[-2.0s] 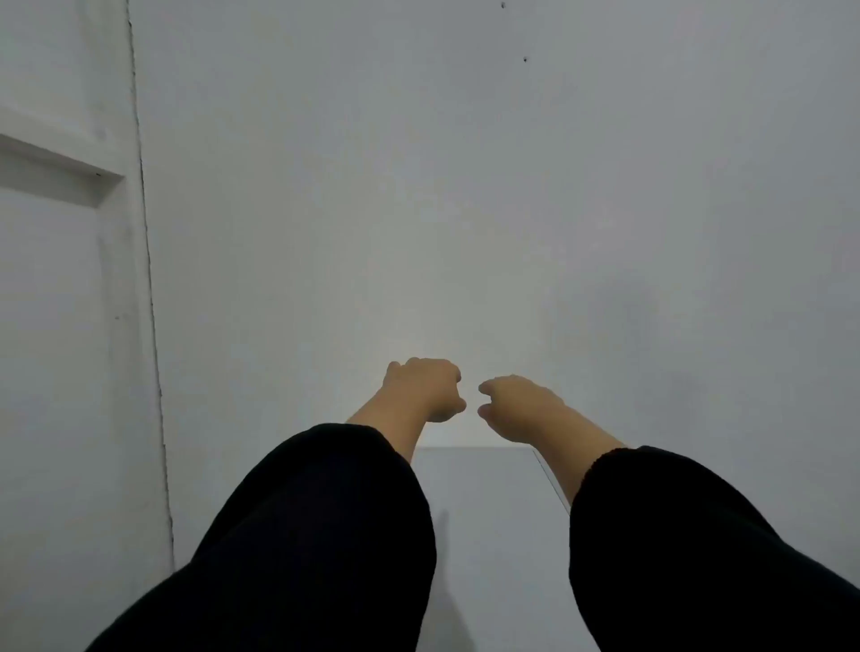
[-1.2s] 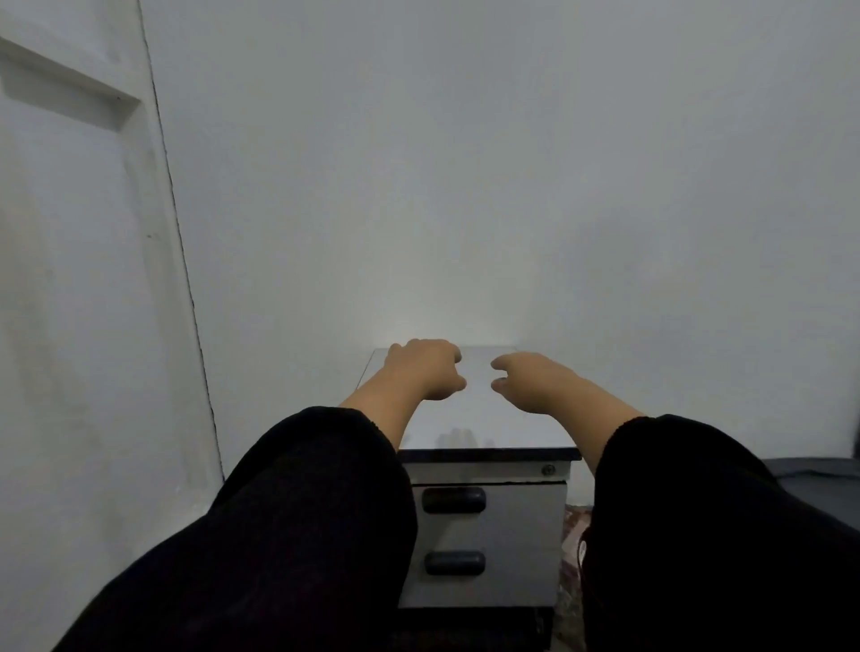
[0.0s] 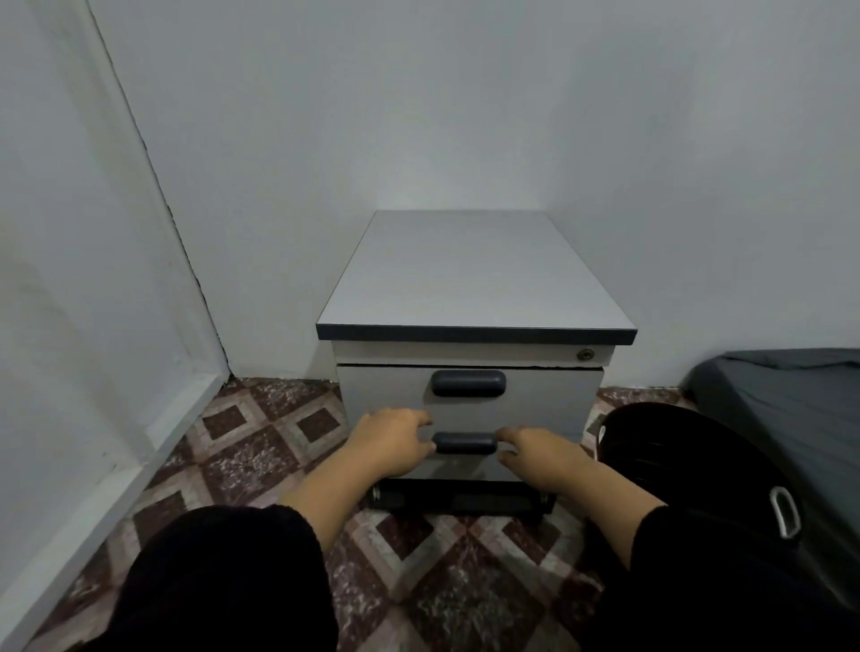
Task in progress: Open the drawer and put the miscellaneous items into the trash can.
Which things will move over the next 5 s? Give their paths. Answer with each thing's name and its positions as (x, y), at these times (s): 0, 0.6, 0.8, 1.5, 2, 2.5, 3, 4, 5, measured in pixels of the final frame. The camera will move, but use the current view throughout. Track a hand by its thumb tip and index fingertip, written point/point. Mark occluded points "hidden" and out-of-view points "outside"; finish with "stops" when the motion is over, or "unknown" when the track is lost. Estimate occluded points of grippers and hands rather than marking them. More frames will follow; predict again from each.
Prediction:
lower grey cabinet drawer: (465, 453) (465, 453) (465, 453) (467, 466) (467, 473) (469, 524) (468, 549) (479, 563) (479, 563)
black and tan stapler packaging: hidden hidden hidden hidden hidden (529, 475) (529, 475) (541, 535) (536, 549)
white packet with purple header: hidden hidden hidden hidden hidden hidden (488, 459) (488, 459) (475, 494)
left hand: (436, 438)/(433, 410) (436, 429)/(435, 413) (429, 422)/(434, 413) (433, 430)/(434, 419) (428, 455)/(423, 457) (430, 520)/(420, 546) (424, 564)/(415, 591) (447, 503)/(447, 512) (460, 501)/(450, 483)
right hand: (500, 447)/(494, 436) (483, 451)/(490, 448) (474, 449)/(474, 445) (478, 486)/(485, 475) (515, 458)/(512, 458) (518, 537)/(539, 548) (519, 590)/(537, 586) (540, 517)/(526, 470) (507, 544)/(536, 534)

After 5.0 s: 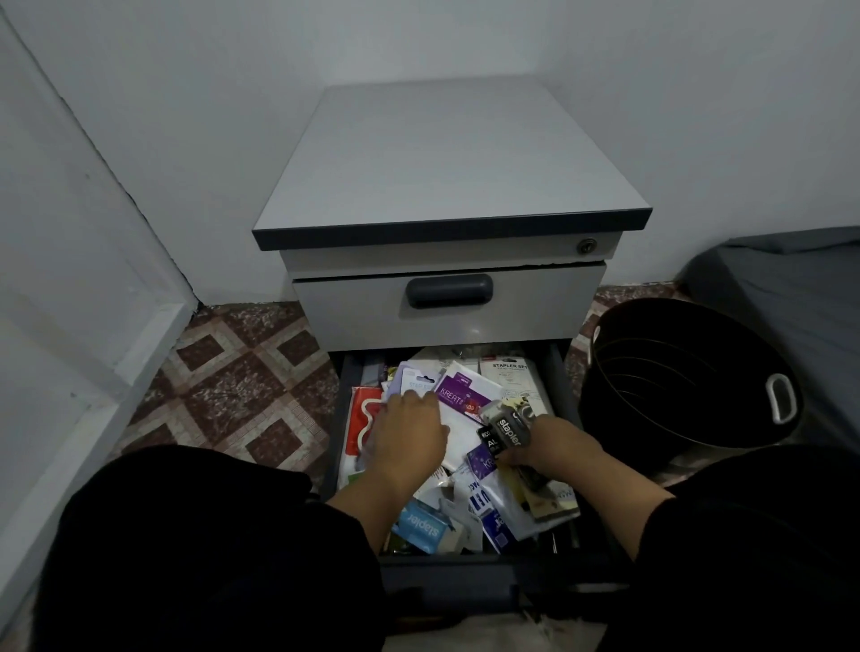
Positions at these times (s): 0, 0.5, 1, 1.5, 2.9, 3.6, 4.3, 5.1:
black and tan stapler packaging: (527, 460) (531, 450) (577, 403) (732, 387) hidden hidden hidden hidden
white packet with purple header: (460, 410) (449, 403) (499, 387) (657, 372) (622, 429) (622, 429) hidden hidden
yellow and black battery card: (512, 484) (512, 484) (512, 484) (512, 484) (512, 484) (519, 413) (577, 371) (718, 372)
purple-topped sleeve and white printed wrapper: (497, 489) (497, 489) (497, 489) hidden (492, 470) (471, 434) (451, 390) (651, 415)
left hand: (446, 416)/(435, 398) (420, 411)/(427, 396) (461, 406)/(471, 382) (614, 389)/(622, 369) (455, 435)/(446, 409) (440, 425)/(445, 421) (416, 390)/(427, 378) (638, 389)/(631, 397)
right hand: (497, 453)/(527, 440) (500, 438)/(537, 420) (574, 389)/(561, 389) (724, 378)/(721, 385) (534, 425)/(548, 435) (516, 425)/(539, 417) (584, 386)/(583, 376) (712, 366)/(714, 367)

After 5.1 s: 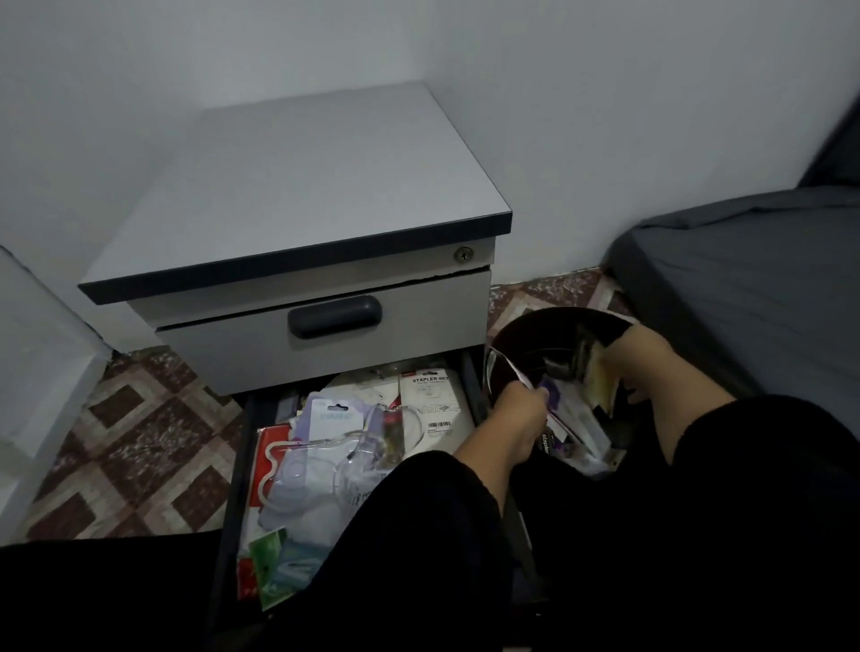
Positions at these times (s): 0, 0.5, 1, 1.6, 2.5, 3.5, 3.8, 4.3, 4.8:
purple-topped sleeve and white printed wrapper: (560, 413) (536, 431) (536, 431) (536, 431) (536, 431) hidden hidden hidden hidden
blue and clear Faster pen packet: (387, 533) (387, 533) (397, 521) (379, 490) (362, 469) (543, 419) (538, 443) hidden hidden
white stapler set blister pack: (433, 407) (433, 407) (433, 407) (411, 412) (413, 409) (503, 414) (531, 415) stops
clear curvy blister with white rim: (320, 470) (320, 470) (320, 470) (320, 470) (320, 470) (320, 470) (320, 470) (346, 468) (369, 461)
left hand: (545, 389)/(543, 397) (398, 417)/(402, 402) (380, 505)/(384, 448) (352, 458)/(345, 460) (336, 450)/(339, 443) (522, 388)/(520, 396) (400, 419)/(404, 409) (328, 485)/(297, 447) (328, 479)/(312, 448)
right hand: (610, 356)/(614, 356) (505, 391)/(501, 392) (448, 433)/(441, 424) (398, 464)/(430, 461) (436, 427)/(440, 419) (558, 359)/(578, 369) (506, 397)/(517, 414) (409, 488)/(431, 477) (419, 470)/(453, 447)

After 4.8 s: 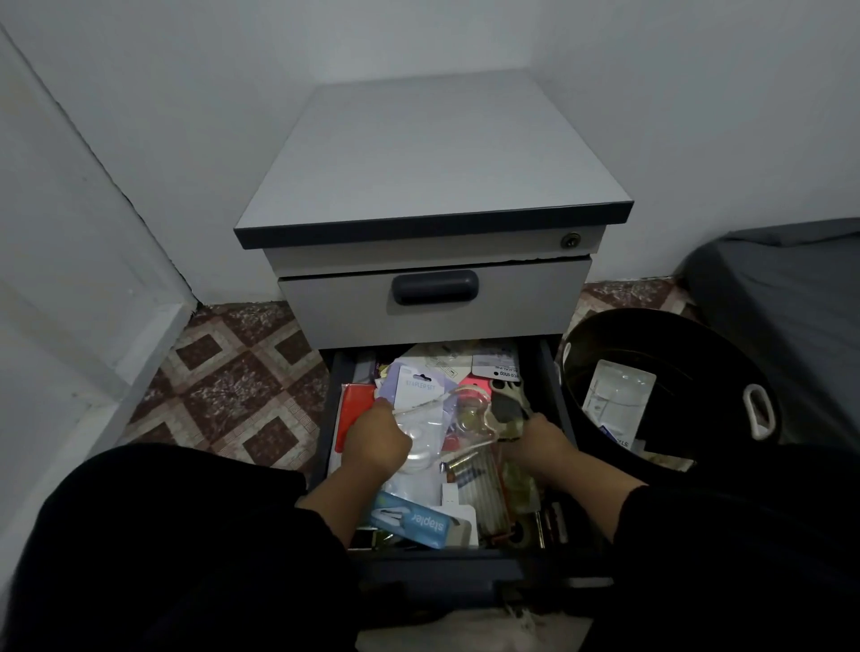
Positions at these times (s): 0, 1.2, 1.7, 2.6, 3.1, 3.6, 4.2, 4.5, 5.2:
clear curvy blister with white rim: (441, 429) (452, 399) (464, 398) (581, 373) (615, 387) stops
clear plastic bag with red strip: (484, 481) (495, 454) (500, 431) (650, 396) (651, 441) stops
light blue stapler box: (415, 522) (415, 522) (415, 522) (415, 522) (415, 522) (415, 522) (438, 498) (421, 446) (413, 440)
clear wrapper with green header: (391, 514) (391, 514) (391, 514) (391, 514) (391, 514) (391, 514) (391, 514) (391, 514) (412, 499)
small white hang card: (460, 519) (460, 519) (460, 519) (460, 519) (460, 519) (460, 519) (460, 519) (460, 528) (476, 499)
left hand: (406, 437)/(392, 408) (438, 436)/(412, 412) (447, 425)/(428, 414) (558, 378)/(543, 365) (564, 393)/(560, 382) (454, 496)/(450, 482) (427, 484)/(416, 492) (411, 440)/(399, 439) (406, 442)/(390, 442)
right hand: (493, 443)/(524, 428) (491, 428)/(505, 419) (503, 417)/(511, 423) (677, 382)/(687, 380) (626, 393)/(656, 392) (500, 492)/(494, 477) (461, 472)/(479, 486) (456, 517)/(472, 496) (457, 487)/(469, 474)

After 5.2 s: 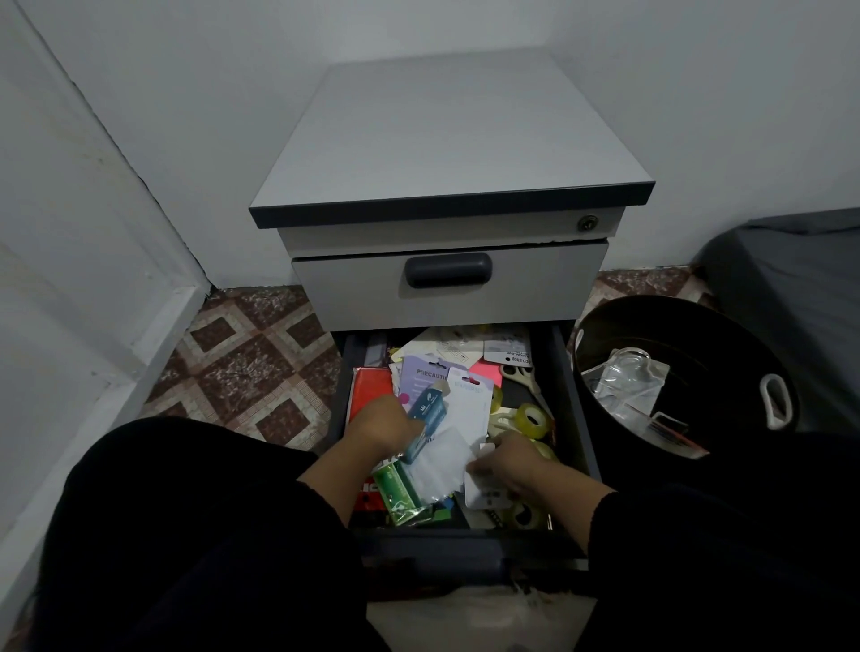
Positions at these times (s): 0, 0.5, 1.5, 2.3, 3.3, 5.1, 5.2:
light blue stapler box: (423, 422) (436, 394) hidden (613, 392) (613, 392) hidden hidden
clear wrapper with green header: (423, 477) (475, 398) hidden (636, 397) (636, 397) hidden hidden
small white hang card: (485, 481) (525, 413) hidden hidden hidden hidden hidden
lilac and white backing cards: (450, 401) (450, 401) (450, 401) (447, 428) (480, 418) (567, 381) (597, 379)
torn white cardboard backing: hidden hidden (421, 479) hidden (425, 428) (472, 392) (504, 396)
left hand: (416, 424)/(401, 423) (426, 393)/(422, 410) (446, 381)/(445, 365) (409, 414)/(402, 403) (419, 399)/(418, 405) (457, 403)/(462, 368) (491, 406)/(494, 370)
right hand: (466, 469)/(479, 457) (508, 386)/(520, 395) (591, 349)/(594, 339) (455, 440)/(465, 446) (506, 409)/(508, 415) (590, 376)/(611, 355) (600, 387)/(617, 379)

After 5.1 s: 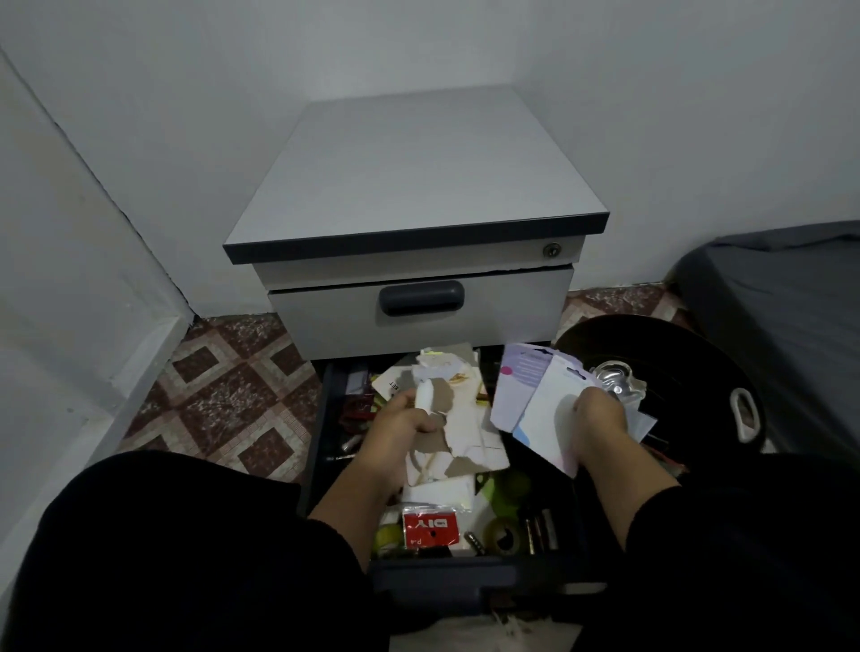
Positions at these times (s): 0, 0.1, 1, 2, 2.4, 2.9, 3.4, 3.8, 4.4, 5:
lilac and white backing cards: (543, 402) (572, 399) (634, 412) (634, 412) (634, 412) (634, 412) (634, 412) (634, 412) hidden hidden
torn white cardboard backing: (450, 417) (482, 419) (574, 380) (574, 380) (574, 380) (574, 380) (574, 380) (574, 380) hidden hidden
red DIY packet with yellow card: (433, 511) (433, 511) (433, 511) (433, 511) (412, 464) (409, 458) (405, 452) (398, 441) (519, 418) (575, 405)
white plastic sleeve with dark card: hidden hidden (484, 397) (481, 400) (467, 438) (458, 455) (459, 454) (458, 441) (586, 383) (639, 388)
left hand: (434, 429)/(438, 394) (467, 430)/(470, 394) (455, 394)/(452, 377) (392, 426)/(386, 435) (422, 450)/(417, 450) (413, 434)/(401, 435) (404, 419)/(400, 420) (394, 410)/(394, 413) (506, 385)/(513, 390) (499, 386)/(510, 380)
right hand: (564, 397)/(584, 375) (576, 407)/(593, 398) (585, 385)/(582, 381) (496, 416)/(499, 405) (477, 446)/(484, 449) (472, 455)/(483, 450) (470, 462)/(484, 453) (469, 455)/(484, 447) (598, 384)/(608, 385) (576, 364)/(571, 358)

